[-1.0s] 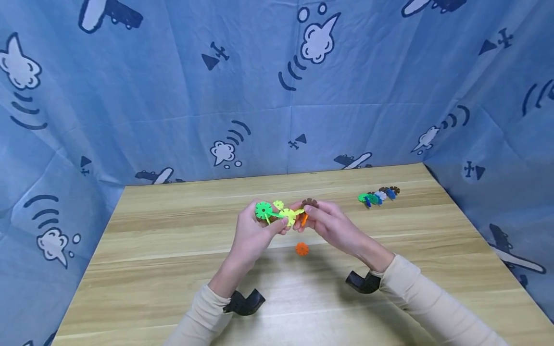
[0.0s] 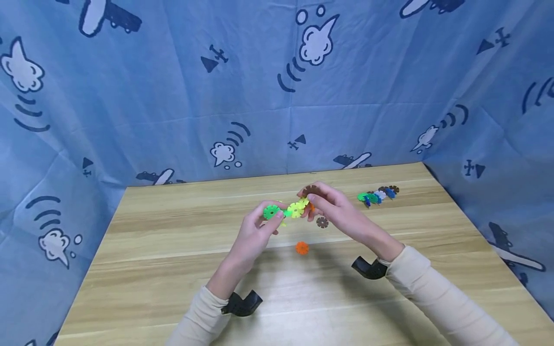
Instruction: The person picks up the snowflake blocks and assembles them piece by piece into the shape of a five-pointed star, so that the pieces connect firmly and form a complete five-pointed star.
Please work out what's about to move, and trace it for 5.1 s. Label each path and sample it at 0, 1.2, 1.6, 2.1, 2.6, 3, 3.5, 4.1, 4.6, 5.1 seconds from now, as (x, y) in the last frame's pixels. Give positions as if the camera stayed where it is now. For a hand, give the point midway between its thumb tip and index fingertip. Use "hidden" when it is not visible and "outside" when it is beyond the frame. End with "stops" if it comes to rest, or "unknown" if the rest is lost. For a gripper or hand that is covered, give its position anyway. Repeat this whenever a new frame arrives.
yellow, green, brown and orange snowflake block assembly: (293, 210) (280, 209) (282, 208) (281, 210) (282, 210) (280, 206) stops
orange snowflake block: (301, 248) (301, 248) (301, 248) (300, 245) (301, 246) (299, 218) (295, 216) (294, 213) (294, 213) (291, 217)
right hand: (312, 195) (305, 189) (305, 231) (308, 244) (311, 246) (311, 217) (308, 213) (308, 211) (310, 212) (306, 215)

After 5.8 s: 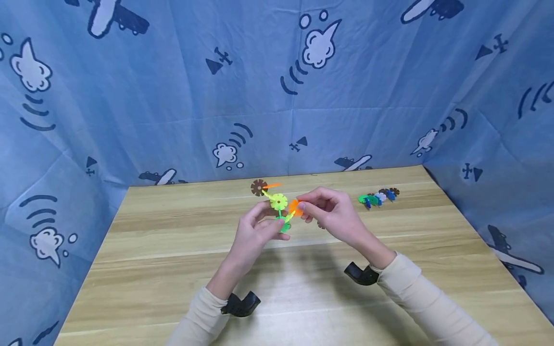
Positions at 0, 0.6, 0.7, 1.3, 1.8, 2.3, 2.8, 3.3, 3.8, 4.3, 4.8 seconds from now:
yellow, green, brown and orange snowflake block assembly: (278, 202) (275, 206) (274, 209) (271, 208) (266, 209) (267, 209) (269, 208) (269, 205) stops
green and dark blue snowflake block cluster: (369, 201) (369, 201) (369, 201) (369, 201) hidden hidden hidden (350, 186) (323, 182) (317, 191) (312, 196)
right hand: (308, 205) (306, 203) (305, 204) (308, 201) (336, 176) (373, 198) (375, 200) (355, 185) (332, 178) (331, 192) (326, 196)

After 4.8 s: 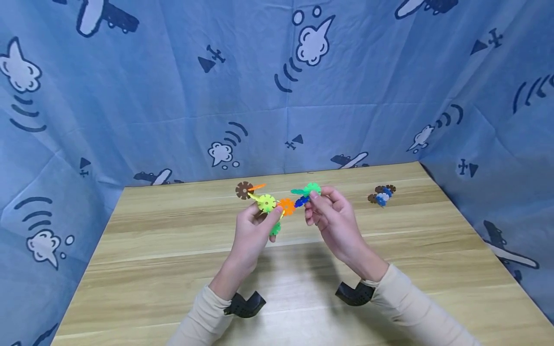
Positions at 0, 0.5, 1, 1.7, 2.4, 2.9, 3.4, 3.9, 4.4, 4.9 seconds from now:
yellow, green, brown and orange snowflake block assembly: (267, 203) (261, 202) (266, 207) (267, 209) (267, 208) (261, 206) (262, 210) (264, 211) (270, 213) (271, 214)
orange snowflake block: (287, 207) (282, 206) (284, 213) (286, 215) (286, 215) (282, 212) (282, 216) (284, 219) (290, 223) (290, 225)
green and dark blue snowflake block cluster: (307, 194) (303, 201) (305, 211) (306, 213) (306, 214) (303, 212) (304, 217) (305, 221) (310, 226) (311, 229)
brown snowflake block: hidden hidden hidden hidden hidden hidden hidden (323, 220) (309, 191) (302, 203)
left hand: (291, 209) (287, 206) (289, 212) (291, 213) (290, 212) (286, 211) (287, 215) (288, 216) (294, 221) (295, 222)
right hand: (320, 195) (318, 208) (319, 221) (315, 224) (311, 228) (316, 227) (326, 218) (331, 218) (318, 188) (311, 200)

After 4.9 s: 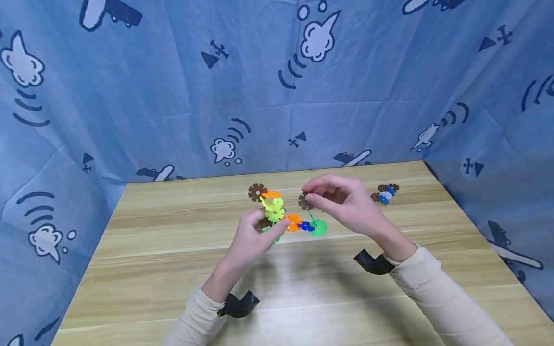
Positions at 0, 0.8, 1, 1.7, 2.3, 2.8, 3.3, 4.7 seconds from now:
right hand: (315, 198) (312, 206) (312, 213) (319, 212) (319, 215) (318, 216) (319, 217) (372, 182)

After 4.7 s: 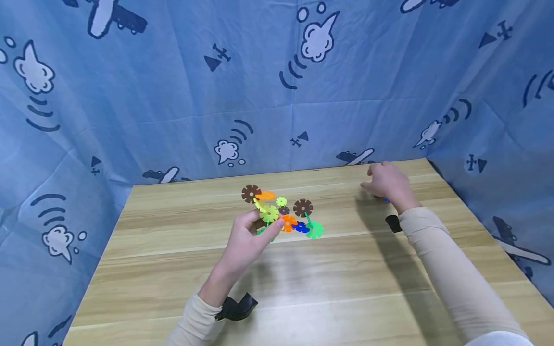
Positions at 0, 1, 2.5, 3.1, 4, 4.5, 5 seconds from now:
yellow, green, brown and orange snowflake block assembly: (268, 212) (271, 213) (277, 215) stops
orange snowflake block: (288, 223) (290, 224) (296, 227) stops
green and dark blue snowflake block cluster: (310, 229) (312, 229) (316, 233) (320, 237) stops
brown snowflake block: (303, 208) (305, 209) (307, 213) (310, 216) (315, 214) stops
white, blue and brown snowflake block cluster: hidden (355, 176) (312, 195) (312, 196) (322, 200) stops
left hand: (294, 220) (296, 220) (301, 223) stops
right hand: (375, 180) (352, 168) (319, 189) (323, 202) (329, 206) (340, 216) (324, 210)

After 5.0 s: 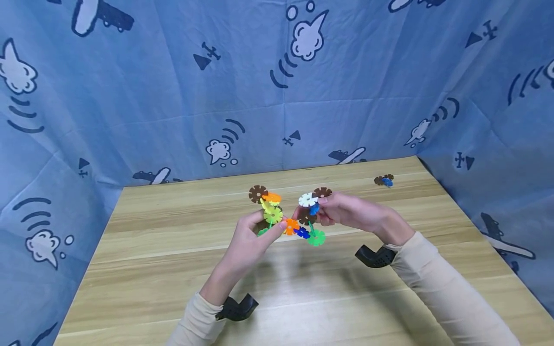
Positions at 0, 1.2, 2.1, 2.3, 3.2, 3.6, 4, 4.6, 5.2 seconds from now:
yellow, green, brown and orange snowflake block assembly: (273, 213) (270, 209) (275, 207) (272, 208) (262, 209) (260, 211) (260, 211) (258, 209) (255, 210)
orange snowflake block: (292, 227) (290, 218) (295, 216) (291, 217) (282, 222) (280, 225) (279, 225) (279, 222) (274, 220)
green and dark blue snowflake block cluster: (312, 235) (312, 220) (314, 219) (312, 220) (300, 224) (299, 227) stops
brown snowflake block: (306, 215) (304, 199) (306, 198) (302, 201) (290, 204) (289, 208) stops
white, blue and brown snowflake block cluster: (313, 201) (312, 180) (313, 179) (309, 181) (290, 187) (288, 189) (286, 190) (287, 189) (291, 194)
left hand: (296, 223) (295, 214) (301, 213) (300, 211) (295, 208) (294, 209) (292, 210) (289, 207) (278, 204)
right hand: (315, 209) (316, 182) (317, 181) (315, 183) (299, 187) (296, 192) (294, 196) (297, 193) (300, 193)

